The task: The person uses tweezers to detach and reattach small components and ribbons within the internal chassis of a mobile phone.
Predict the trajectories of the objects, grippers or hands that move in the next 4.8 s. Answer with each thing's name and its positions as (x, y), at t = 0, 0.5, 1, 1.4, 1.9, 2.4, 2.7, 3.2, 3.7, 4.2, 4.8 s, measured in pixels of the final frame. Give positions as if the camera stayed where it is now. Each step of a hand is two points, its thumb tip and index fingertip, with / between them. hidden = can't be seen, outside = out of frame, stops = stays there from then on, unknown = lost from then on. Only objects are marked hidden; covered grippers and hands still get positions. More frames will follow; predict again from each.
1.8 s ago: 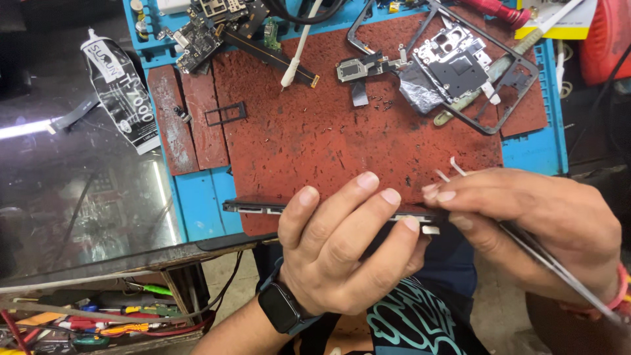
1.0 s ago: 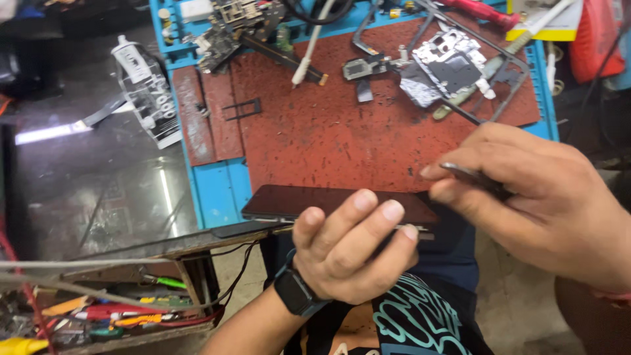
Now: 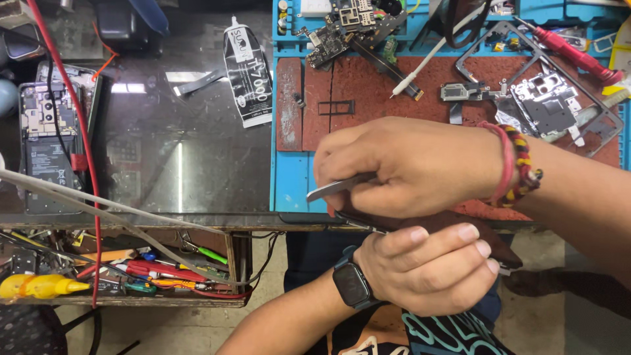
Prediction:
metal tweezers: (347, 184) (352, 151) (498, 224) (608, 279) (615, 298) (590, 316) (588, 321) (582, 325) (521, 282) (521, 293) (551, 287)
phone chassis with battery: (426, 239) (421, 236) (417, 211) (423, 198) (422, 204) (423, 205) (422, 206) (421, 203) (423, 197) stops
black phone display panel: (429, 226) (427, 218) (429, 191) (433, 175) (432, 179) (433, 180) (432, 181) (431, 179) (432, 175) stops
left hand: (469, 266)/(489, 269) (470, 272)/(498, 263) (479, 249)/(501, 220) (477, 230)/(506, 202) (486, 234)/(503, 208) (496, 236)/(503, 208) (484, 232)/(499, 210) (492, 234)/(497, 205) (505, 221)/(498, 199) (493, 218)/(498, 197) (500, 218)/(500, 195)
right hand: (355, 200)/(334, 200) (357, 196)/(360, 165) (500, 153)/(498, 132) outside (584, 288)/(627, 291) (552, 283)/(567, 285) (541, 286)/(558, 285) (537, 287)/(570, 301) (489, 273)/(494, 291) (491, 278)/(493, 293) (526, 283)/(540, 288)

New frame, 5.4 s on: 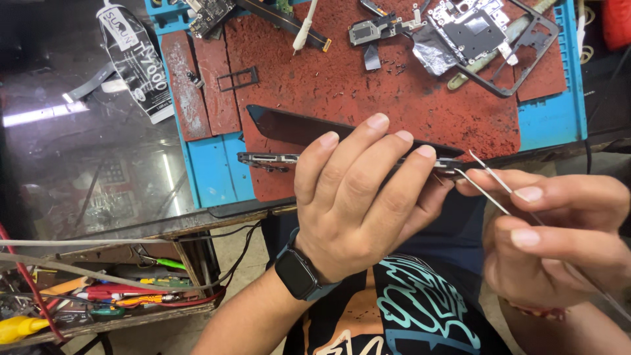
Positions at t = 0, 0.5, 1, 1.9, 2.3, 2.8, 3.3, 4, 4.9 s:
metal tweezers: (540, 233) (561, 221) (498, 257) (546, 225) (553, 221) (554, 220) (530, 228) (557, 217) (558, 216)
left hand: (431, 171)/(427, 147) (440, 180)/(429, 156) (434, 179)/(420, 168) (420, 190)/(433, 190) (420, 194)/(435, 188) (424, 196)/(431, 187) (423, 199)/(428, 188) (423, 200)/(429, 186) (423, 184)/(424, 163)
right hand: (509, 218)/(530, 222) (541, 215)/(556, 204) (453, 236)/(456, 246) (511, 218)/(524, 228) (531, 210)/(541, 212) (520, 209)/(540, 204) (483, 238)/(504, 213) (539, 214)/(549, 223) (533, 217)/(565, 217)

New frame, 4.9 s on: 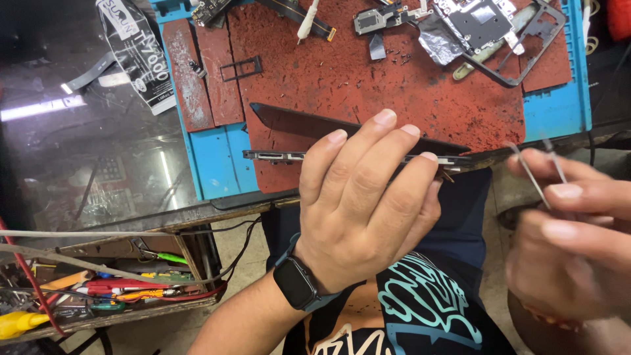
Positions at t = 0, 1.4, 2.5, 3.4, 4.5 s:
metal tweezers: (562, 207) (570, 146) (562, 118) outside (550, 224)
phone chassis with battery: (355, 160) (353, 155) (358, 168) (354, 167) (355, 140)
black phone display panel: (358, 131) (358, 125) (359, 102) outside outside
left hand: (428, 176)/(429, 153) (427, 175)/(430, 150) (413, 188)/(445, 163) (416, 182)/(436, 159) (412, 161)/(441, 94)
right hand: (537, 209)/(569, 208) (474, 128)/(484, 100) (455, 110)/(454, 84) outside (486, 185)/(531, 193)

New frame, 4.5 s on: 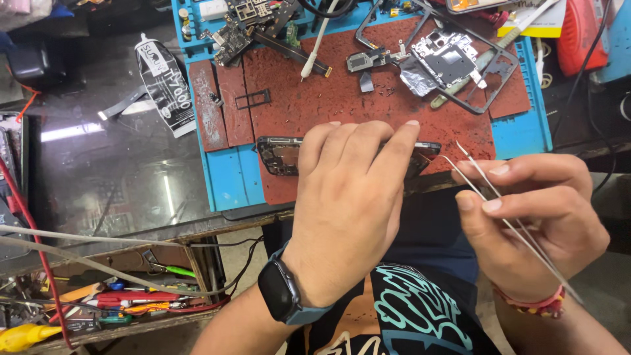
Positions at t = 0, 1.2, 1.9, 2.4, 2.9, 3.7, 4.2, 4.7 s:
metal tweezers: (513, 225) (516, 223) (496, 244) (510, 227) (503, 199) (520, 220) (508, 250) (486, 237)
left hand: (396, 173)/(414, 119) (401, 183)/(415, 144) (400, 186)/(413, 147) (402, 194)/(421, 153) (403, 190)/(439, 149) (400, 185)/(428, 136) (396, 189)/(424, 149) (400, 190)/(430, 148)
right hand: (459, 195)/(496, 199) (461, 196)/(491, 202) (449, 202)/(476, 212) (464, 202)/(494, 205) (475, 193)/(496, 194) (497, 199)/(522, 191) (479, 219)/(491, 211) (446, 200)/(468, 199)

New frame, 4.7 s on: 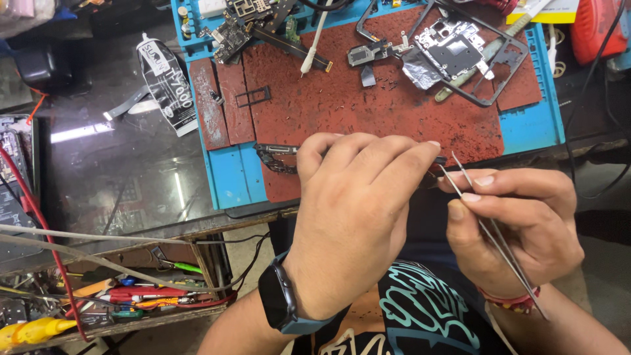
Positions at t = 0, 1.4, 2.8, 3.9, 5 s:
metal tweezers: (493, 235) (491, 204) (524, 122) (470, 211) (462, 184)
phone chassis with battery: (350, 159) (350, 162) (344, 163) (325, 218) (334, 202)
left hand: (403, 186)/(433, 143) (400, 183)/(432, 130) (389, 181)/(420, 131) (331, 264)/(338, 251) (315, 272)/(224, 131)
right hand: (451, 196)/(474, 195) (444, 166)/(447, 160) (487, 79)/(503, 50) (424, 215)/(410, 215) (420, 196)/(406, 211)

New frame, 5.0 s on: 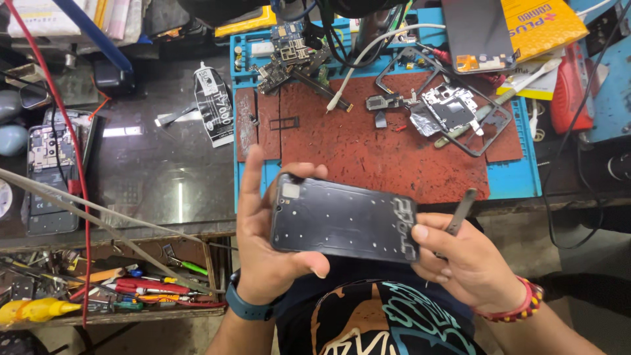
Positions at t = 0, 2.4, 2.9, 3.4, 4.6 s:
metal tweezers: (456, 220) (485, 240) (483, 241) (477, 234) (429, 294)
phone chassis with battery: (344, 219) (485, 326) (488, 326) (478, 308) (328, 201)
right hand: (418, 227)/(405, 240) (480, 260)/(466, 264) (489, 262)/(471, 268) (487, 248)/(457, 254) (383, 274)/(398, 272)

